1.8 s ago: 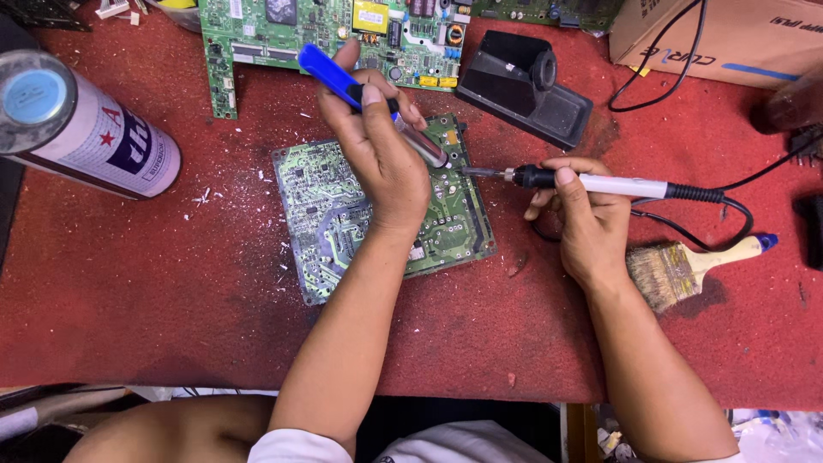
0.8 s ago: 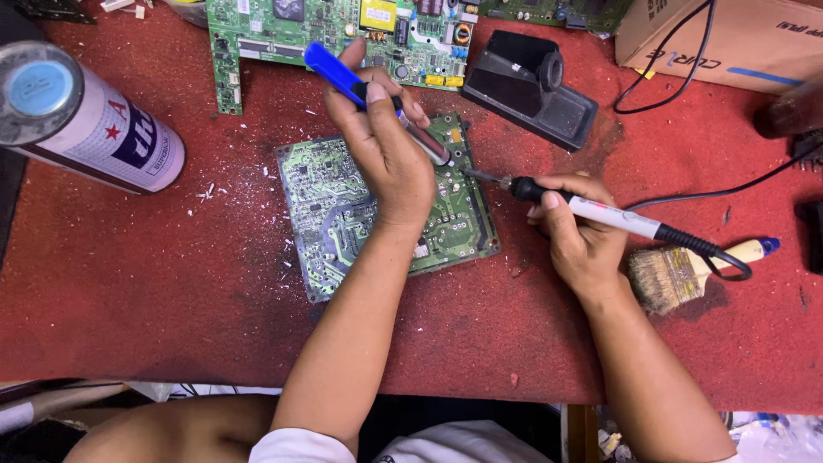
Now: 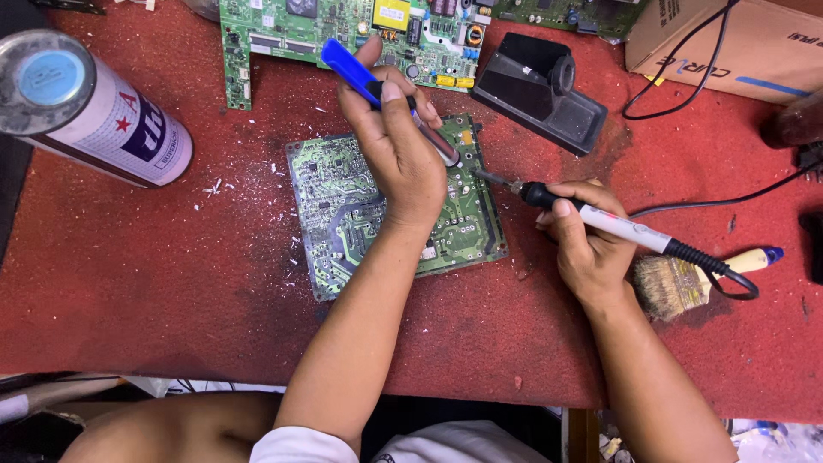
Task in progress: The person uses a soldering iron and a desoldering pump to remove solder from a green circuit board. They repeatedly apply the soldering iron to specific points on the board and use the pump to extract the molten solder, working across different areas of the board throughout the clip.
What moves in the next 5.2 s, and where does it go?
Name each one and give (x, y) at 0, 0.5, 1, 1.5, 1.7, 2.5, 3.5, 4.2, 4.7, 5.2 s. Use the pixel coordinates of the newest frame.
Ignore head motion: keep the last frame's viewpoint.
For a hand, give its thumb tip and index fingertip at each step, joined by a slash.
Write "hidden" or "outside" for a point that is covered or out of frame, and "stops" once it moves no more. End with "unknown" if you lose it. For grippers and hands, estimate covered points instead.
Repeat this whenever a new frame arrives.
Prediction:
blue and silver desoldering pump: (392, 103) (394, 103) (399, 92) (404, 87) (403, 88) (400, 93) (463, 98) (226, 68) (172, 105) (331, 98)
white and black soldering iron: (593, 216) (585, 226) (581, 223) (584, 209) (585, 203) (586, 144) (627, 128) (618, 133) (611, 135) (608, 135)
left hand: (389, 88)/(376, 48) (395, 88)/(380, 48) (424, 81)/(358, 27) (425, 82)/(363, 20) (424, 81)/(364, 23) (423, 76)/(364, 27) (490, 100)/(461, 55) (223, 89)/(279, 85) (166, 96)/(81, 66) (312, 77)/(299, 32)
right hand: (560, 201)/(555, 189) (548, 210)/(543, 195) (545, 206)/(540, 193) (546, 195)/(541, 182) (548, 191)/(542, 179) (545, 134)/(534, 143) (611, 110)/(592, 121) (590, 119)/(572, 134) (582, 121)/(566, 136) (579, 122)/(563, 137)

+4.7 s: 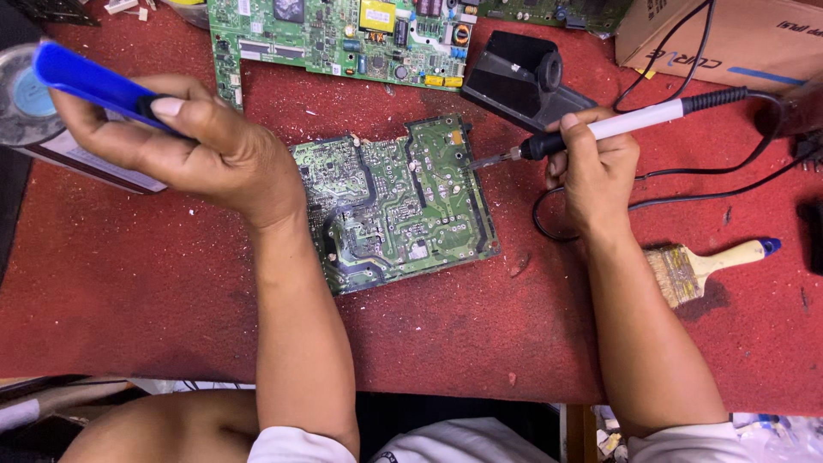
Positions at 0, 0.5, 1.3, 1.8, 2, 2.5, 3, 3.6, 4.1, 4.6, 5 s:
blue and silver desoldering pump: (161, 113) (315, 101) (383, 104) (384, 104) (389, 105) (407, 101) (412, 102) (404, 102) (408, 102) (484, 101) (466, 101)
white and black soldering iron: (599, 130) (596, 130) (593, 140) (586, 151) (589, 143) (604, 129) (606, 130) (595, 130) (597, 127) (619, 122) (628, 119)
left hand: (153, 105)/(71, 78) (294, 81)/(281, 38) (386, 92)/(381, 52) (387, 93)/(382, 53) (393, 93)/(388, 54) (418, 95)/(416, 53) (420, 96)/(418, 52) (415, 97)/(412, 53) (420, 98)/(417, 54) (506, 105)/(476, 46) (487, 108)/(459, 57)
right hand: (569, 117)/(554, 132) (567, 117)/(552, 133) (558, 128)/(546, 140) (548, 143)/(540, 145) (552, 134)/(543, 142) (573, 115)/(562, 128) (577, 113)/(564, 128) (565, 118)/(552, 134) (564, 113)/(556, 132) (591, 101)/(577, 121) (601, 98)/(583, 120)

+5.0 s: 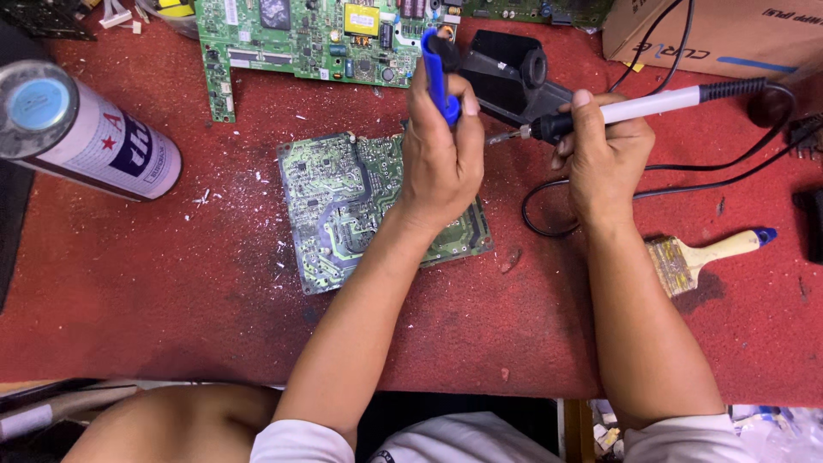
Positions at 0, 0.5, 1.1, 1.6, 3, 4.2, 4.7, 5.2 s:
blue and silver desoldering pump: (446, 100) (336, 104) (158, 109) (150, 131) (160, 168) (191, 190) (191, 217) (188, 223)
white and black soldering iron: (611, 112) (576, 133) (549, 137) (533, 180) (494, 223) (453, 265) (450, 268) (446, 265)
left hand: (467, 107)/(436, 58) outside/(309, 33) (166, 78)/(146, 47) (151, 93)/(107, 67) (147, 156)/(106, 114) (183, 177)/(197, 133) (188, 210)/(205, 162) (187, 220)/(194, 165)
right hand: (582, 93)/(567, 115) (548, 118)/(548, 131) (534, 115)/(514, 119) (511, 160)/(522, 160) (468, 211)/(485, 201) (422, 258)/(429, 250) (417, 260)/(424, 253) (411, 258)/(417, 252)

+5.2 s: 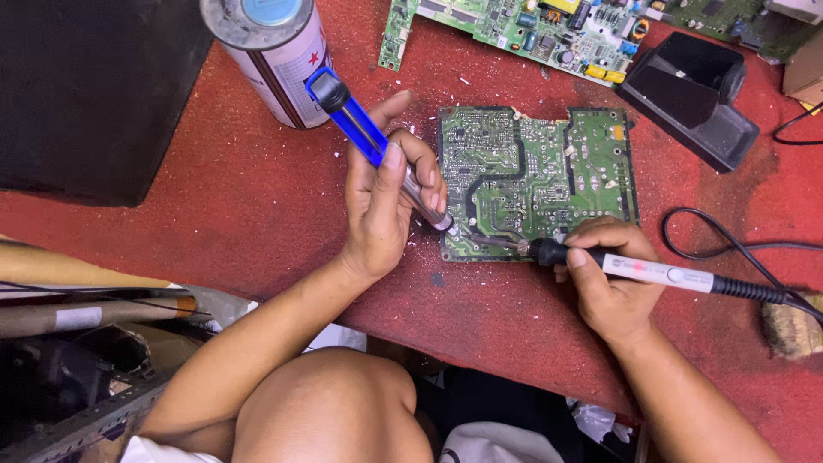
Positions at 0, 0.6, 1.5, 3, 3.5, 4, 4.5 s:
white and black soldering iron: (612, 264) (599, 271) (591, 262) (580, 276) stops
right hand: (572, 248)/(577, 243) (557, 260)/(560, 250) (538, 262)/(546, 242) (530, 270)/(532, 250) (530, 272)/(535, 247) (530, 275)/(534, 252) (525, 274)/(542, 253)

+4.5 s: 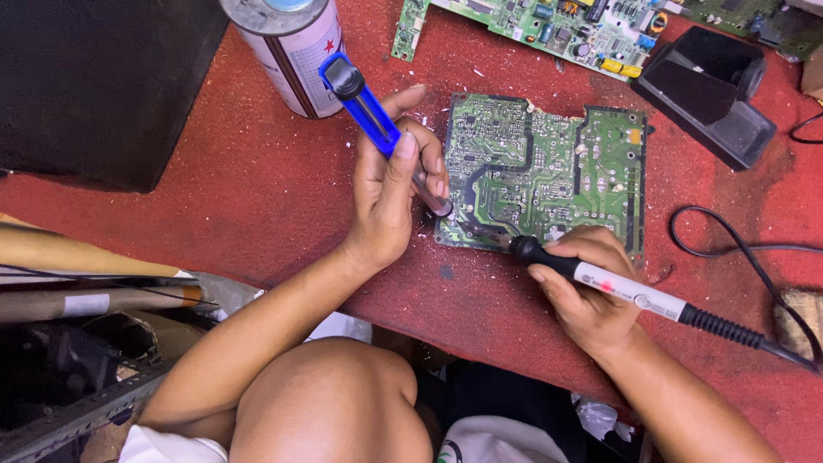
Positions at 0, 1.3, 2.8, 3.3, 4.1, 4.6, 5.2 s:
blue and silver desoldering pump: (392, 143) (393, 146) (391, 141) (377, 140) (372, 148) stops
white and black soldering iron: (589, 275) (598, 251) (590, 253) (585, 248) (590, 248) (588, 243) (586, 238)
left hand: (409, 141)/(416, 95) (408, 145)/(416, 97) (407, 137)/(414, 89) (391, 138)/(403, 91) (384, 147)/(395, 100) stops
right hand: (536, 267)/(553, 247) (549, 241)/(568, 230) (540, 242)/(555, 229) (532, 235)/(549, 228) (538, 236)/(554, 229) (533, 232)/(545, 223) (527, 234)/(548, 206)

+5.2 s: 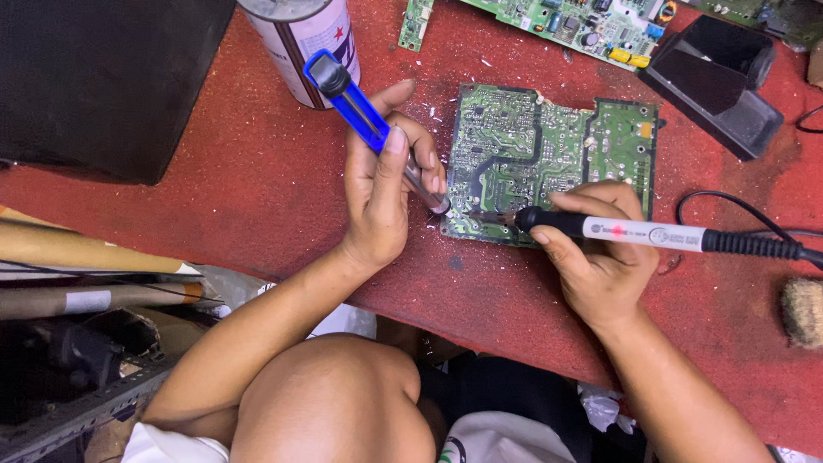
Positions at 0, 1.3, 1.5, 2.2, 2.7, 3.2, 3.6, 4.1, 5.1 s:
blue and silver desoldering pump: (383, 139) (420, 166) (440, 160) (471, 138) (423, 84) (431, 92) (427, 93) (426, 92) (418, 91)
white and black soldering iron: (598, 228) (776, 141) (803, 140) outside (680, 189) (664, 202) (660, 202) (662, 205) (629, 176)
green circuit board with black traces: (553, 168) (561, 175) (575, 174) (599, 151) (597, 140) stops
left hand: (398, 137)/(405, 89) (446, 142)/(451, 139) (469, 140)/(472, 138) (498, 126)/(503, 104) (427, 62)/(440, 34) (445, 80)/(442, 40) (442, 81)/(437, 40) (441, 81)/(432, 37) (432, 78)/(421, 35)
right hand: (538, 225)/(559, 196) (743, 124)/(756, 133) (774, 126)/(775, 129) (787, 103)/(793, 110) (636, 181)/(666, 172) (624, 194)/(648, 191) (621, 194)/(647, 189) (621, 195)/(648, 191) (574, 169)/(602, 160)

